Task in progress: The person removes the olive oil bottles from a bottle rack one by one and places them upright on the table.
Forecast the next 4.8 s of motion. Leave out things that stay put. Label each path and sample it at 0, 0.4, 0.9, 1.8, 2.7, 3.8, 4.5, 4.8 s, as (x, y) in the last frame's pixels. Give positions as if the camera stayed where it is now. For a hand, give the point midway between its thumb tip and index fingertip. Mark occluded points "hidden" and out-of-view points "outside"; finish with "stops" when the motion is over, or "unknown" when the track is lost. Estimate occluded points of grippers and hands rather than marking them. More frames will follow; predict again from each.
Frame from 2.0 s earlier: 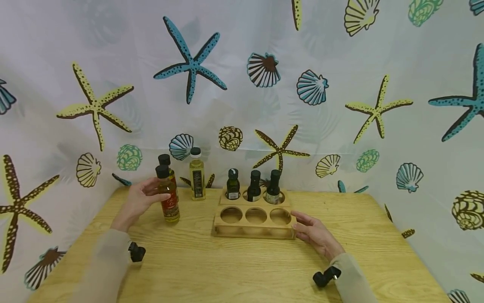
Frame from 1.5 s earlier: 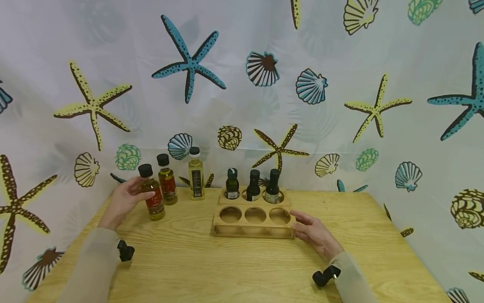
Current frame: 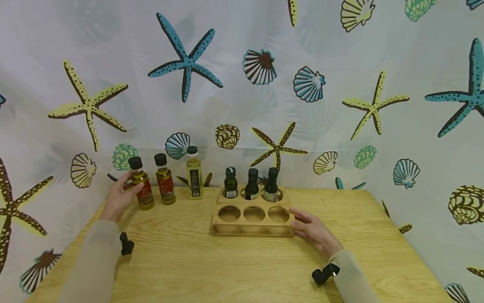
left hand: (138, 172) (137, 172) (136, 176) (168, 182) (192, 185) (211, 180) (217, 172) (218, 173)

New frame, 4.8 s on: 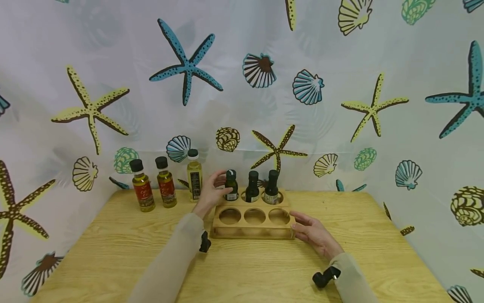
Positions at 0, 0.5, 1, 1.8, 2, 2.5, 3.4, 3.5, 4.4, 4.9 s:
square dark green olive oil bottle: (232, 188) (231, 188) (231, 188) (231, 185) (230, 181) (223, 178) (217, 182) (216, 183) (204, 192) (198, 195)
left hand: (219, 176) (220, 178) (219, 179) (218, 173) (217, 169) (210, 168) (205, 171) (204, 171) (194, 179) (190, 183)

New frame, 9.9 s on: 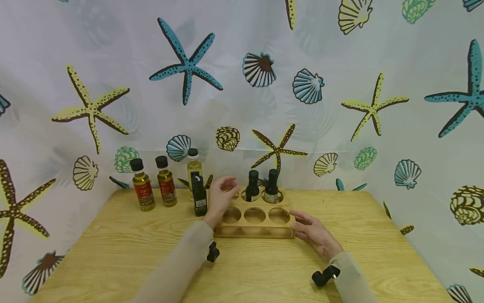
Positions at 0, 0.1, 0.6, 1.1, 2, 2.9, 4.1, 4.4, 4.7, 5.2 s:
round dark bottle with black cap and white label: (253, 188) (253, 188) (253, 188) (252, 188) (252, 187) (249, 186) (244, 181) (240, 184) (237, 187) (225, 190)
left hand: (227, 179) (228, 179) (235, 180) (241, 181) (242, 185) (241, 184) (234, 173) (231, 177) (230, 180) (220, 182)

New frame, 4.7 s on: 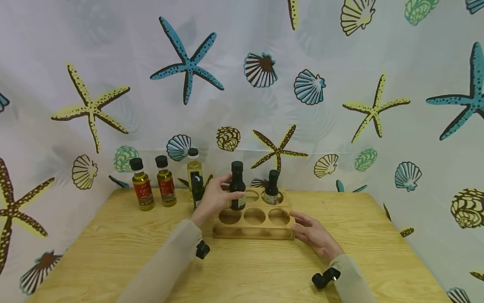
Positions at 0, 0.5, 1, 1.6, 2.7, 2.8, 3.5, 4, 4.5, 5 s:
round dark bottle with black cap and white label: (237, 188) (226, 190) (213, 193) (202, 196) (183, 202) stops
left hand: (230, 181) (220, 182) (207, 184) (196, 186) (176, 191) (175, 191) (173, 192) (173, 192) (174, 193) (174, 187)

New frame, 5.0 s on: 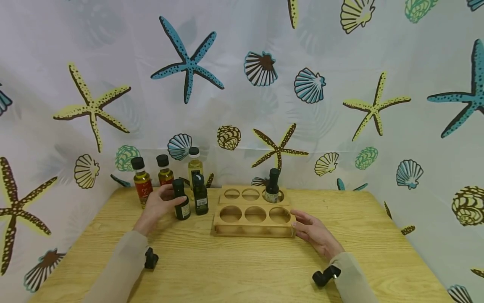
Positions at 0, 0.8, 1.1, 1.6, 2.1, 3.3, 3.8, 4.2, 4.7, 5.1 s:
left hand: (175, 186) (168, 174) (176, 172) (196, 175) (213, 178) (244, 180) (253, 177) (257, 178) (260, 174) (259, 174)

